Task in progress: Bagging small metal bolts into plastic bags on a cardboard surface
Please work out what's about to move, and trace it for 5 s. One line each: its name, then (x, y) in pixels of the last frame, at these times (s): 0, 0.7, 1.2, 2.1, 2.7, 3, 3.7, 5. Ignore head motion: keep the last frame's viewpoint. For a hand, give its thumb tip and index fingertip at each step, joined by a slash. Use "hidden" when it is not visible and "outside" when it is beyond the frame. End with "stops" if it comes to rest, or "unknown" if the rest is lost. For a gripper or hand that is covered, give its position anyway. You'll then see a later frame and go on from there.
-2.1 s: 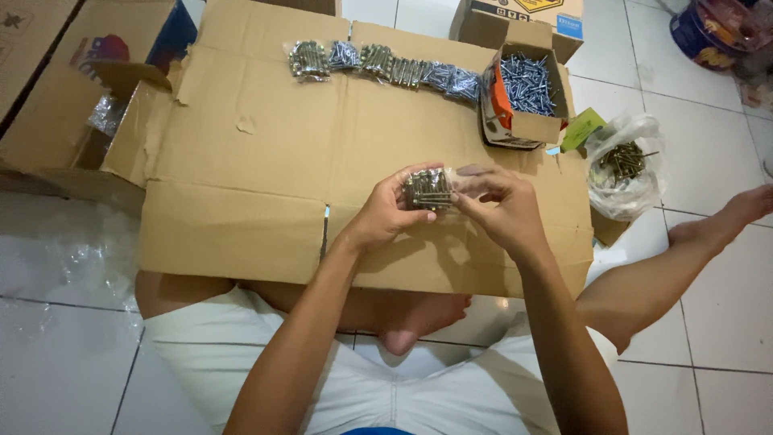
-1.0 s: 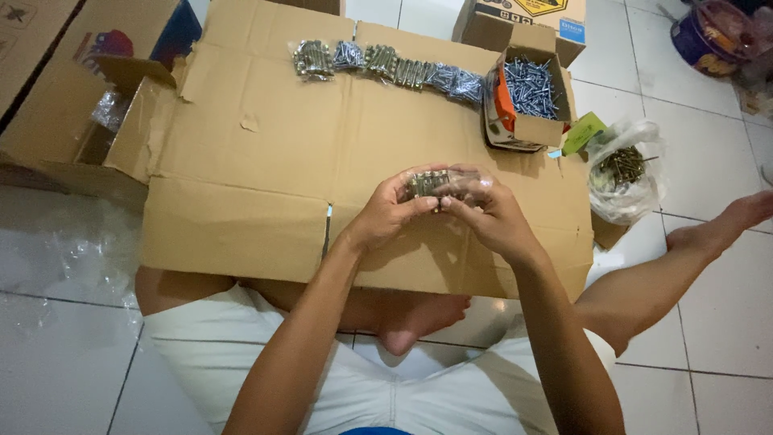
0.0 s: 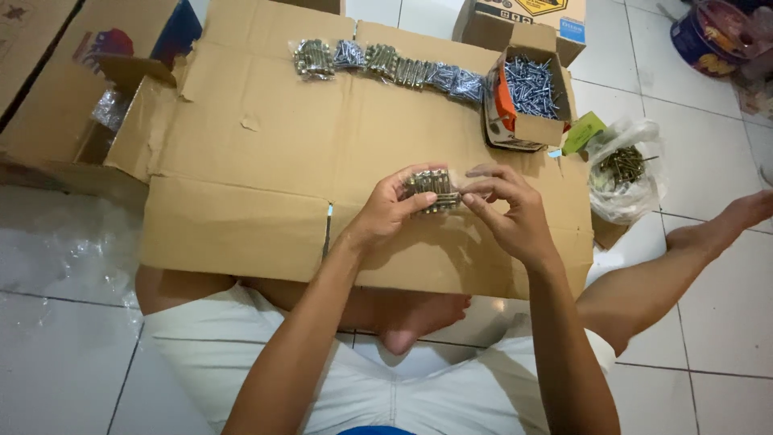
clear bag of brass bolts: (434, 190) (430, 182) (421, 175) (449, 97) (448, 104) (447, 105) (451, 114) (458, 137)
long brass bolt: hidden hidden hidden hidden hidden hidden (559, 150) (477, 145)
left hand: (441, 204)/(445, 166) (430, 192)/(437, 162) (420, 179)/(426, 152) (442, 112)/(459, 77) (431, 117)/(461, 88) (426, 122)/(462, 88) (441, 131)/(467, 98) (450, 144)/(473, 111)
right hand: (463, 196)/(463, 190) (434, 324)/(432, 324) (640, 222)/(669, 236) (614, 188)/(620, 188) (615, 184)/(624, 181) (611, 179)/(623, 180) (570, 149)/(580, 146) (491, 154)/(498, 145)

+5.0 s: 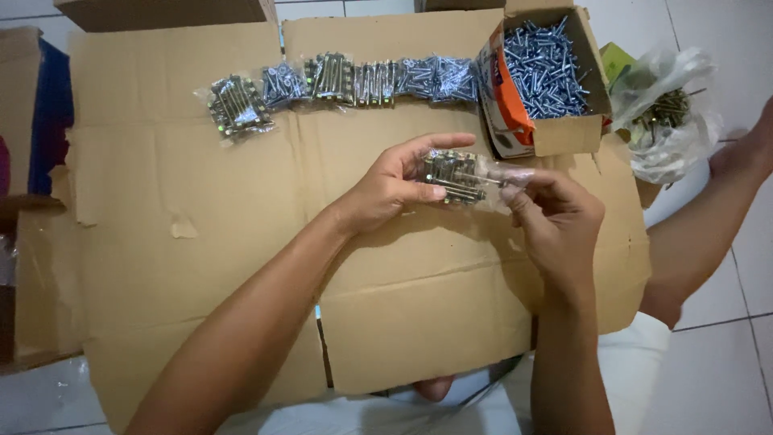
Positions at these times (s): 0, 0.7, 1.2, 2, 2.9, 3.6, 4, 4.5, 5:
clear bag of brass bolts: (455, 176) (456, 177) (455, 176) (456, 178) (455, 180) (332, 61) (283, 42) (356, 88) (415, 139)
left hand: (447, 195)/(469, 137) (446, 192)/(468, 140) (447, 194)/(468, 138) (452, 203)/(469, 144) (453, 189)/(471, 150) (330, 69)/(325, 18) (281, 52)/outside (381, 139)/(357, 43) (427, 175)/(429, 105)
right hand: (505, 190)/(512, 175) (493, 183)/(494, 174) (476, 204)/(483, 179) (483, 193)/(493, 187) (483, 198)/(488, 190) (706, 123)/(747, 114) (647, 143)/(637, 121) (646, 134)/(651, 143) (711, 129)/(715, 122)

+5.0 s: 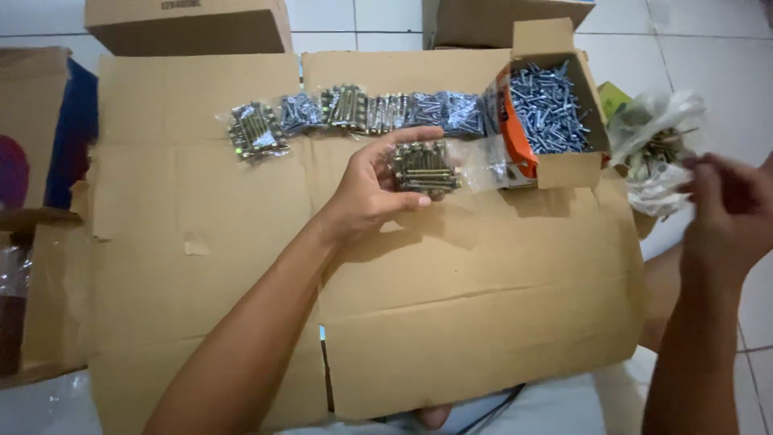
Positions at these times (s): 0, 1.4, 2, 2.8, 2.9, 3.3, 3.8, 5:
clear bag of brass bolts: (425, 168) (437, 190) (437, 190) (441, 193) (442, 193) (441, 191) (441, 191) (421, 168)
long brass bolt: (679, 162) (463, 192) hidden hidden hidden hidden hidden hidden
left hand: (436, 202)/(439, 137) (438, 220)/(451, 159) (444, 223)/(456, 161) (442, 202)/(455, 155) (441, 199)/(454, 153) (442, 202)/(454, 157) (440, 216)/(452, 159) (413, 159)/(429, 136)
right hand: (702, 167)/(706, 160) (482, 194)/(492, 187) (469, 193)/(475, 185) (476, 186)/(474, 188) (502, 184)/(486, 181) (468, 201)/(471, 187) (508, 212)/(507, 198) (639, 162)/(637, 151)

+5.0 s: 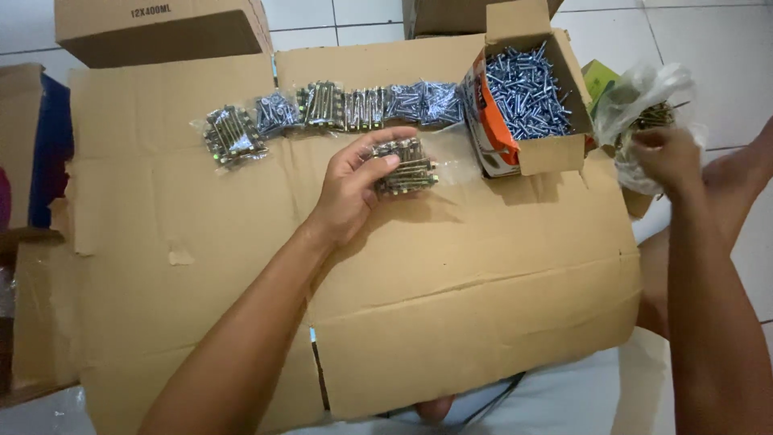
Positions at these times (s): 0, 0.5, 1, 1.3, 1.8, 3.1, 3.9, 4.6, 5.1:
clear bag of brass bolts: (405, 167) (404, 166) (411, 171) (412, 178) (415, 177) (416, 179) (419, 182) (406, 168) (420, 193)
long brass bolt: hidden hidden (645, 158) (482, 175) (479, 168) (428, 169) hidden hidden hidden
left hand: (396, 158)/(412, 133) (405, 170)/(416, 136) (408, 176)/(425, 144) (407, 180)/(427, 149) (407, 170)/(424, 142) (399, 164)/(425, 141) (416, 184)/(427, 147) (410, 174)/(418, 136) (433, 196)/(433, 170)
right hand: (634, 142)/(633, 132) (613, 145)/(617, 138) (665, 163)/(663, 155) (515, 178)/(519, 175) (504, 170)/(505, 152) (450, 173)/(460, 165) (454, 178)/(462, 167) (452, 166)/(454, 168) (440, 170)/(439, 177)

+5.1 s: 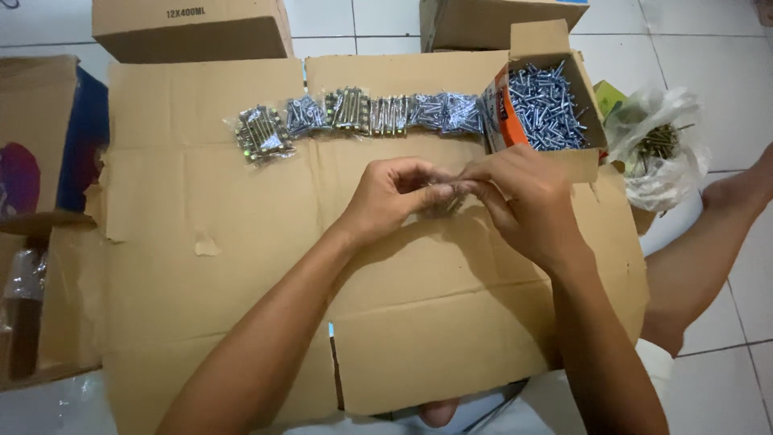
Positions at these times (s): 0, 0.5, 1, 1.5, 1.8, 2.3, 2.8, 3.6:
clear bag of brass bolts: (443, 197) (443, 198) (446, 193) (441, 205) (443, 198) (356, 127) (242, 119) (261, 117)
left hand: (454, 200)/(455, 176) (449, 183)/(455, 172) (441, 179)/(436, 140) (446, 219)/(442, 189) (435, 217)/(437, 191) (362, 132)/(345, 120) (259, 108)/(242, 128) (254, 109)/(225, 96)
right hand: (465, 176)/(464, 181) (472, 171)/(471, 160) (469, 167)/(469, 153) (463, 204)/(461, 192) (456, 214)/(457, 202) (444, 209)/(445, 193) (438, 211)/(440, 197) (439, 214)/(440, 200)

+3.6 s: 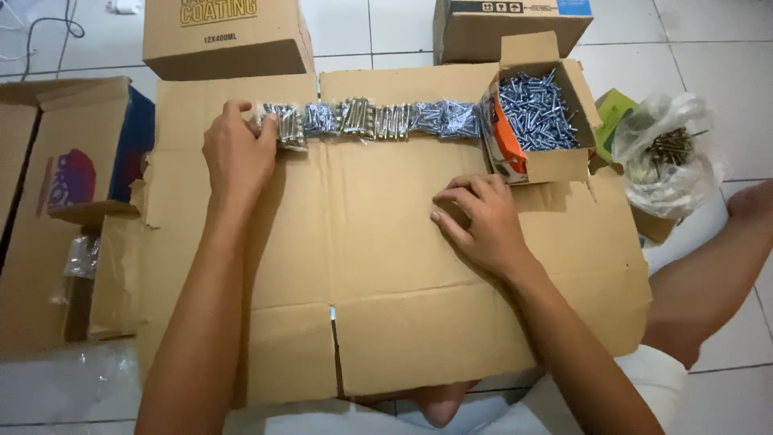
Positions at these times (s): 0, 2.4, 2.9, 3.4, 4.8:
right hand: (437, 212)/(437, 199) (442, 213)/(441, 202) (441, 214)/(441, 203) (441, 213)/(442, 204) (489, 216)/(496, 206)

